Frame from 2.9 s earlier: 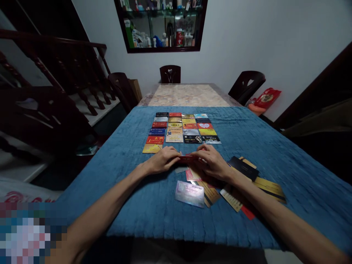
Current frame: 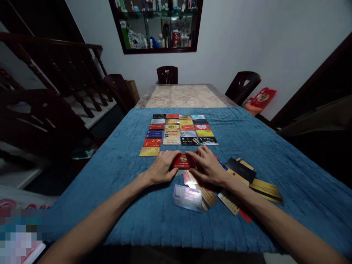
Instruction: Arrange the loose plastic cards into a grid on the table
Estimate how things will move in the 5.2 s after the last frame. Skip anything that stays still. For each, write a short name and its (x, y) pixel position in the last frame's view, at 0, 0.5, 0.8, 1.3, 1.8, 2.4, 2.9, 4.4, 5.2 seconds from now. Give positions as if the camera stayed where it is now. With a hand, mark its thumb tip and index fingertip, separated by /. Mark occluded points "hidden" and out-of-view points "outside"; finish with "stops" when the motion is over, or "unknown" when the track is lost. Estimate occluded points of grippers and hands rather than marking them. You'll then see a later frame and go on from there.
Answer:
red card with gold emblem: (183, 161) (183, 162) (184, 158) (180, 150) (180, 151) (179, 154) (179, 157) (172, 151) (172, 150)
left hand: (178, 168)/(183, 155) (177, 170)/(182, 156) (176, 165)/(181, 150) (173, 157)/(178, 141) (173, 158)/(178, 142) (174, 160)/(179, 145) (175, 163)/(179, 152) (168, 156)/(168, 150) (168, 154)/(169, 150)
right hand: (189, 167)/(184, 153) (190, 169)/(184, 154) (190, 164)/(186, 149) (188, 156)/(185, 141) (187, 157)/(183, 143) (186, 160)/(181, 146) (186, 163)/(181, 151) (177, 156)/(177, 148) (177, 154)/(177, 150)

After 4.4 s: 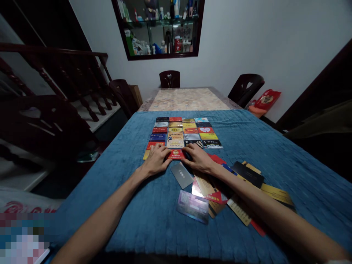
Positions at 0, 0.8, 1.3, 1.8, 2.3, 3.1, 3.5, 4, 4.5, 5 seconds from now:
left hand: (172, 159)/(172, 153) (171, 157)/(172, 153) (170, 156)/(173, 155) (170, 156)/(173, 154) (174, 166)/(175, 162) (186, 186)/(183, 167) (188, 188)/(183, 167) (179, 187)/(179, 171) (171, 183)/(176, 173) (167, 177)/(169, 177)
right hand: (181, 159)/(180, 151) (181, 158)/(181, 154) (181, 157)/(181, 154) (182, 157)/(181, 154) (187, 161)/(186, 161) (186, 170)/(177, 167) (185, 170)/(178, 166) (184, 170)/(177, 165) (184, 171)/(177, 165) (187, 173)/(182, 167)

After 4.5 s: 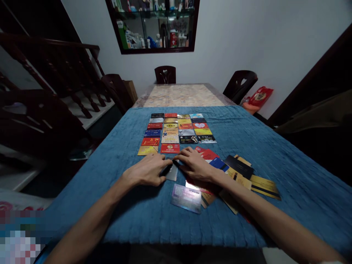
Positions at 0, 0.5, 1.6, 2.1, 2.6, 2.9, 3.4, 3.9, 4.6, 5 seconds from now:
dark gray card with small white text: (173, 171) (172, 168) (174, 166) (172, 155) (171, 150) (171, 150) (181, 149) (186, 147) (190, 148) (190, 149)
left hand: (165, 177)/(171, 168) (161, 172)/(163, 172) (170, 175)/(166, 170) (170, 164)/(167, 157) (169, 159)/(167, 151) (169, 158)/(166, 151) (177, 157)/(176, 149) (181, 154)/(182, 147) (184, 153)/(186, 148) (184, 153)/(185, 149)
right hand: (179, 166)/(172, 160) (181, 167)/(177, 162) (196, 149)/(197, 148) (192, 156)/(190, 153) (177, 166)/(173, 164) (178, 168)/(171, 170) (190, 155)/(186, 142) (193, 152)/(189, 143) (195, 154)/(192, 145) (195, 154)/(193, 148)

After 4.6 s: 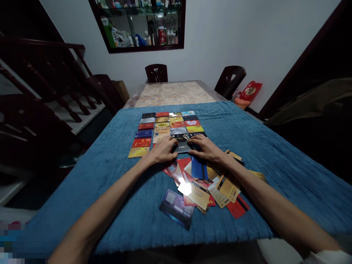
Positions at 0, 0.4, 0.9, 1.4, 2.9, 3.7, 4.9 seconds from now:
blue card with magnetic stripe: (200, 169) (200, 169) (200, 169) (200, 169) (193, 167) (190, 166) (185, 155)
left hand: (176, 153)/(177, 147) (176, 153)/(177, 148) (177, 151)/(177, 149) (179, 154)/(180, 152) (192, 177)/(187, 170) (188, 177)/(185, 165) (176, 160)/(182, 161)
right hand: (187, 152)/(184, 144) (187, 152)/(185, 146) (187, 151)/(185, 146) (192, 148)/(188, 146) (199, 171)/(190, 160) (196, 171)/(190, 159) (197, 160)/(191, 158)

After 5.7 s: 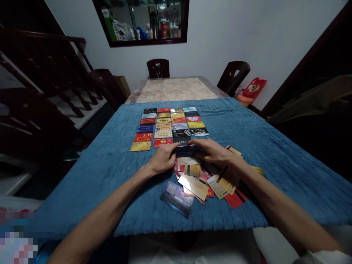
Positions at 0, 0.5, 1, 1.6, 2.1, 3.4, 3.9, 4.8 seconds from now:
blue card with magnetic stripe: (186, 150) (185, 146) (182, 144) (163, 134) (146, 125) (144, 129) stops
left hand: (173, 154)/(183, 145) (172, 151)/(180, 143) (171, 148)/(178, 137) (157, 141)/(160, 125) (142, 132)/(145, 120) (141, 133)/(143, 128) (141, 131)/(142, 127) (172, 148)/(175, 145)
right hand: (197, 155)/(186, 146) (195, 151)/(186, 139) (192, 148)/(187, 138) (175, 139)/(169, 127) (156, 132)/(153, 123) (150, 132)/(152, 128) (151, 131)/(153, 127) (185, 146)/(183, 145)

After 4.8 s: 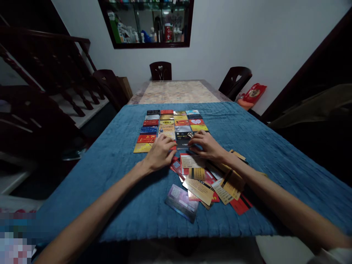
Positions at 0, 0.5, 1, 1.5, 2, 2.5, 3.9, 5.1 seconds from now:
black card with cream back: (191, 161) (191, 161) (190, 166) (193, 164) (192, 156) (192, 155) (189, 157) (185, 153)
left hand: (176, 150)/(179, 148) (188, 168)/(188, 163) (185, 171)/(184, 167) (187, 166)/(184, 166) (182, 158)/(185, 159) (179, 157)/(183, 158) (180, 156)/(182, 155) (175, 154)/(178, 149)
right hand: (189, 149)/(187, 147) (196, 167)/(192, 158) (194, 173)/(191, 164) (195, 170)/(191, 164) (197, 160)/(193, 161) (199, 156)/(196, 158) (193, 153)/(187, 151) (194, 156)/(190, 145)

